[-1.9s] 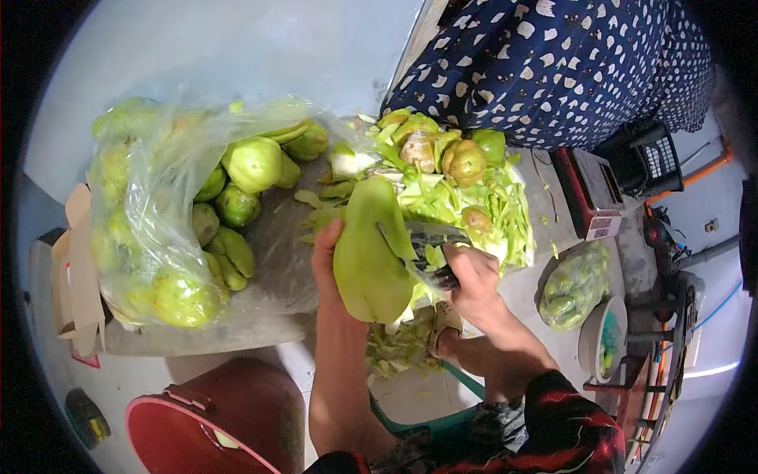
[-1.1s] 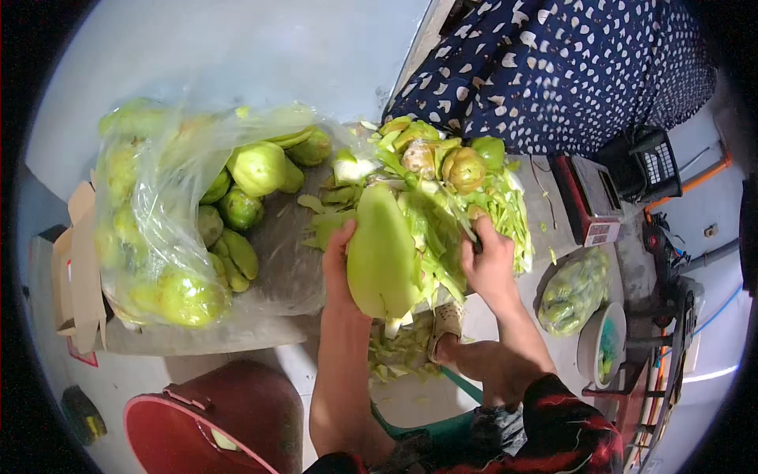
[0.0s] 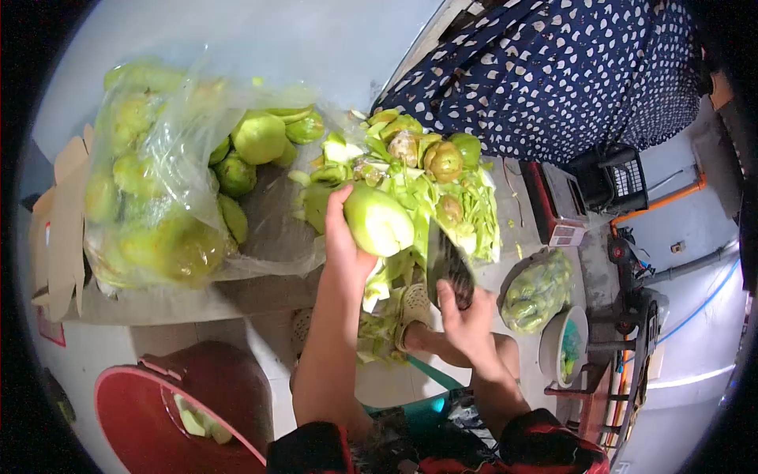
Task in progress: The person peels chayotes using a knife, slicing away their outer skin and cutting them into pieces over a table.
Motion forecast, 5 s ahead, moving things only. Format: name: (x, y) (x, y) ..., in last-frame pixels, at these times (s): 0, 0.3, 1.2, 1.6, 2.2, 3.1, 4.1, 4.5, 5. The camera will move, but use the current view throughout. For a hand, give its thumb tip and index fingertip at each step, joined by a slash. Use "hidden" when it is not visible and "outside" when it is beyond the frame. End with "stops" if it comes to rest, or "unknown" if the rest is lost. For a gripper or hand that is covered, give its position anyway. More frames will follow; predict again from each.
cleaver knife with wooden handle: (448, 263) (452, 289) (438, 278) (445, 266) (484, 253) (477, 252) (494, 258) (497, 253) (500, 252)
peeled chayote: (378, 220) (385, 224) (403, 237) (405, 239) (434, 245) (433, 246) (462, 264) (466, 258) (469, 257)
left hand: (349, 185)/(369, 185) (356, 188)/(376, 190) (375, 195)/(389, 189) (386, 200)/(394, 194) (402, 205)/(409, 202) (397, 212)/(410, 213) (456, 252)/(449, 250) (458, 246)/(450, 245) (456, 243)/(448, 241)
right hand: (445, 280)/(450, 284) (437, 301)/(448, 308) (425, 294)/(427, 287) (432, 287)/(436, 285) (471, 283)/(473, 287) (445, 284)/(445, 284) (471, 298)/(473, 290) (472, 295)/(476, 284) (459, 293)/(463, 283)

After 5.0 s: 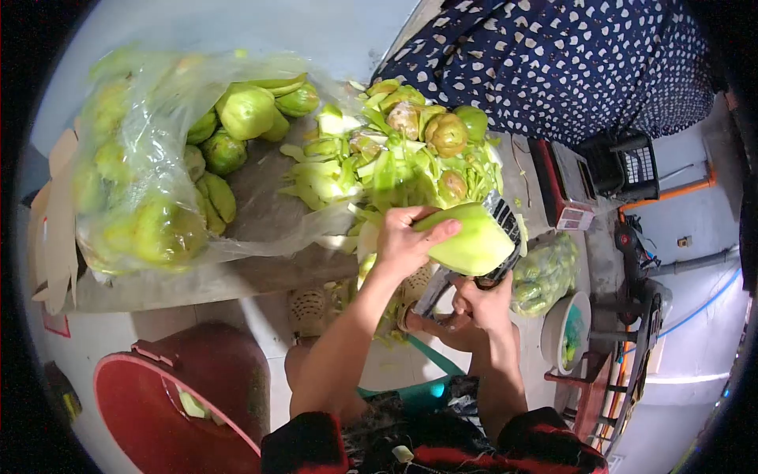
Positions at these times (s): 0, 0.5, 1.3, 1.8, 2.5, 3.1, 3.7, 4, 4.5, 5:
cleaver knife with wooden handle: (505, 235) (498, 224) (482, 244) (477, 265) (459, 274) (416, 293) (446, 176) (456, 149) (442, 133) (452, 160)
peeled chayote: (470, 239) (464, 234) (452, 243) (457, 246) (452, 243) (447, 241) (362, 183) (366, 182) (404, 181) (369, 199)
peeled chayote half: hidden hidden hidden hidden hidden hidden (429, 146) (312, 138) stops
left hand: (456, 223)/(448, 221) (451, 226)/(441, 215) (460, 230)/(456, 217) (468, 240)/(463, 226) (457, 230)/(452, 218) (444, 220)/(445, 214) (307, 171)/(350, 153) (312, 171)/(352, 151) (415, 209)/(382, 160) (317, 169)/(353, 155)
right hand: (458, 278)/(463, 267) (460, 275)/(466, 268) (446, 283)/(448, 268) (445, 288)/(447, 264) (440, 286)/(440, 264) (431, 292)/(431, 267) (445, 170)/(451, 173) (442, 176)/(453, 169) (427, 169)/(438, 158) (468, 173)/(463, 179)

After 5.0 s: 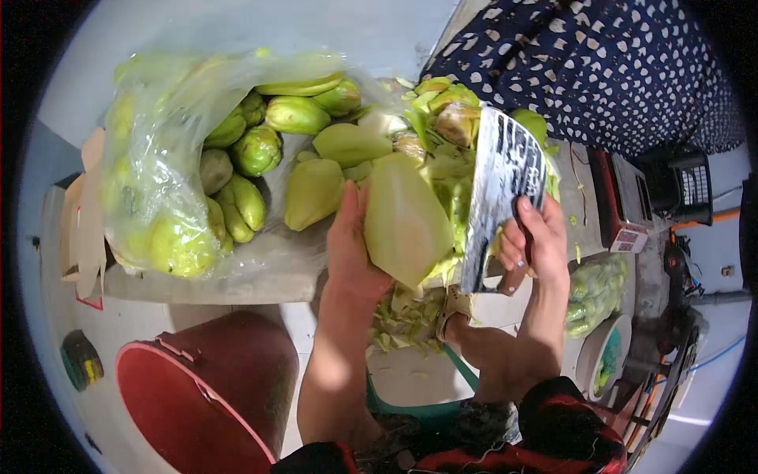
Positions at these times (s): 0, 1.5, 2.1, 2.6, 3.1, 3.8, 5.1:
cleaver knife with wooden handle: (505, 180) (457, 226) (463, 216) (463, 214) (459, 213) (502, 194) (386, 248)
peeled chayote: (405, 220) (385, 207) (410, 212) (411, 211) (413, 211) (383, 207) (367, 203)
left hand: (347, 184)/(390, 168) (345, 192)/(383, 179) (384, 191)/(412, 180) (377, 188)/(411, 181) (381, 190)/(411, 183) (350, 182)/(389, 171) (340, 216)/(342, 167)
right hand: (522, 198)/(516, 204) (465, 236)/(469, 244) (472, 226)/(474, 239) (465, 223)/(469, 240) (459, 224)/(465, 242) (509, 214)/(506, 204) (413, 296)/(422, 282)

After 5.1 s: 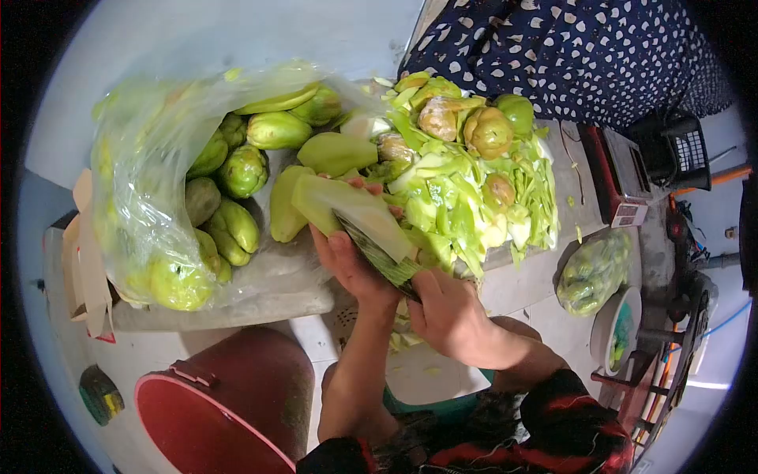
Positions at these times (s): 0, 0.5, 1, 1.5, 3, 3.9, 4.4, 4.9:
cleaver knife with wooden handle: (379, 258) (385, 239) (400, 224) (433, 228) (436, 221) (440, 221) (439, 217) (490, 179)
peeled chayote: (353, 218) (368, 213) (366, 199) (337, 213) (387, 225) (393, 226) (396, 223) (361, 211)
left hand: (326, 237)/(325, 182) (352, 221)/(343, 178) (365, 206)/(358, 169) (277, 211)/(328, 158) (348, 217)/(379, 187) (353, 196)/(387, 193) (360, 198)/(396, 192) (314, 190)/(359, 171)
right hand: (413, 303)/(419, 289) (416, 287)/(421, 275) (423, 266)/(421, 247) (451, 235)/(458, 251) (441, 237)/(448, 251) (441, 238)/(452, 251) (443, 233)/(452, 246) (498, 195)/(499, 203)

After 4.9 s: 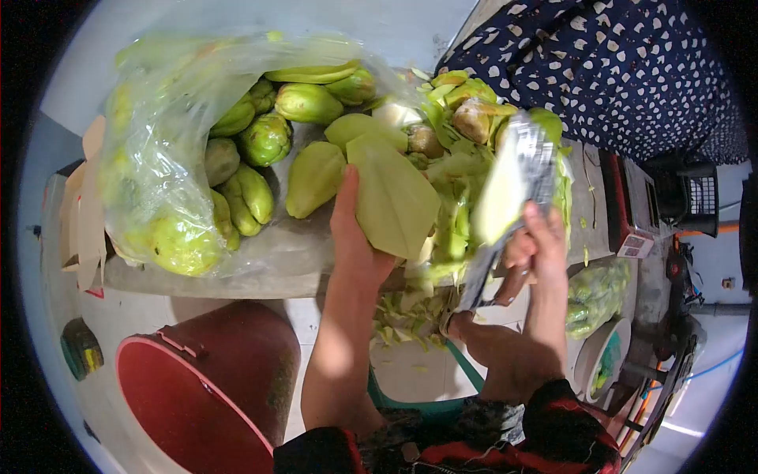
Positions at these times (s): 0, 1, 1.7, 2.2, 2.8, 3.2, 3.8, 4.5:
cleaver knife with wooden handle: (521, 187) (605, 182) (608, 187) (608, 184) (611, 181) (568, 179) (471, 231) (445, 228)
peeled chayote: (391, 197) (377, 226) hidden hidden hidden hidden hidden hidden
peeled chayote half: (359, 128) (359, 128) (359, 128) (359, 128) (380, 139) (414, 109) (393, 214) (365, 207)
left hand: (347, 167)/(394, 156) (378, 221)/(365, 193) (220, 410)/(216, 403) (315, 248)/(312, 211) (364, 162)/(387, 116) (409, 112)/(413, 112) (344, 185)/(398, 168) (330, 201)/(362, 176)
right hand: (528, 204)/(526, 212) (596, 190)/(598, 197) (612, 190)/(612, 197) (610, 188)/(610, 196) (606, 194)/(606, 201) (566, 201)/(567, 201) (488, 236)/(494, 245) (460, 239)/(465, 246)

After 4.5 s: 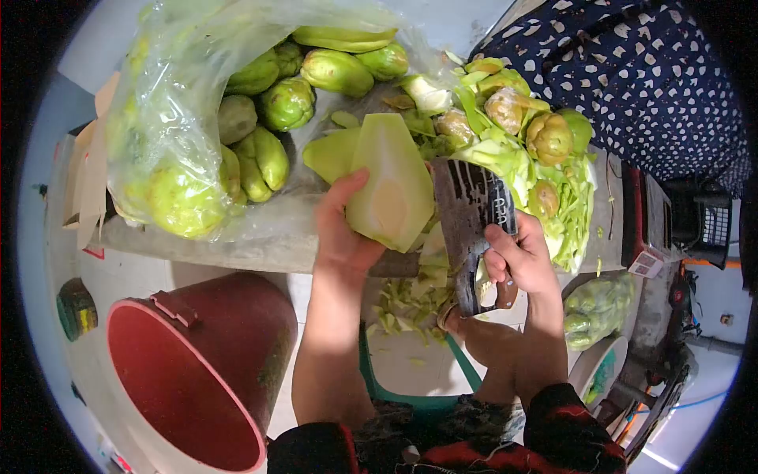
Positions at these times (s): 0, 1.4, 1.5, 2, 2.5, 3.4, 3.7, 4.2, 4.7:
cleaver knife with wooden handle: (471, 216) (490, 204) (491, 207) (495, 204) stops
peeled chayote half: (390, 182) (432, 183) (431, 190) (445, 190) (448, 194) (449, 181) (453, 191) (453, 184) (447, 184)
left hand: (353, 169)/(389, 148) (419, 198)/(441, 157) (421, 202)/(445, 162) (432, 202)/(453, 164) (436, 179)/(453, 154) (446, 198)/(442, 157) (459, 209)/(454, 163) (467, 205)/(458, 166) (458, 196)/(451, 160)
right hand: (487, 228)/(490, 238) (499, 219)/(498, 225) (496, 220)/(499, 235) (498, 221)/(500, 231) (503, 220)/(503, 230) (495, 219)/(497, 233) (509, 223)/(512, 240) (505, 220)/(508, 235) (497, 221)/(499, 236)

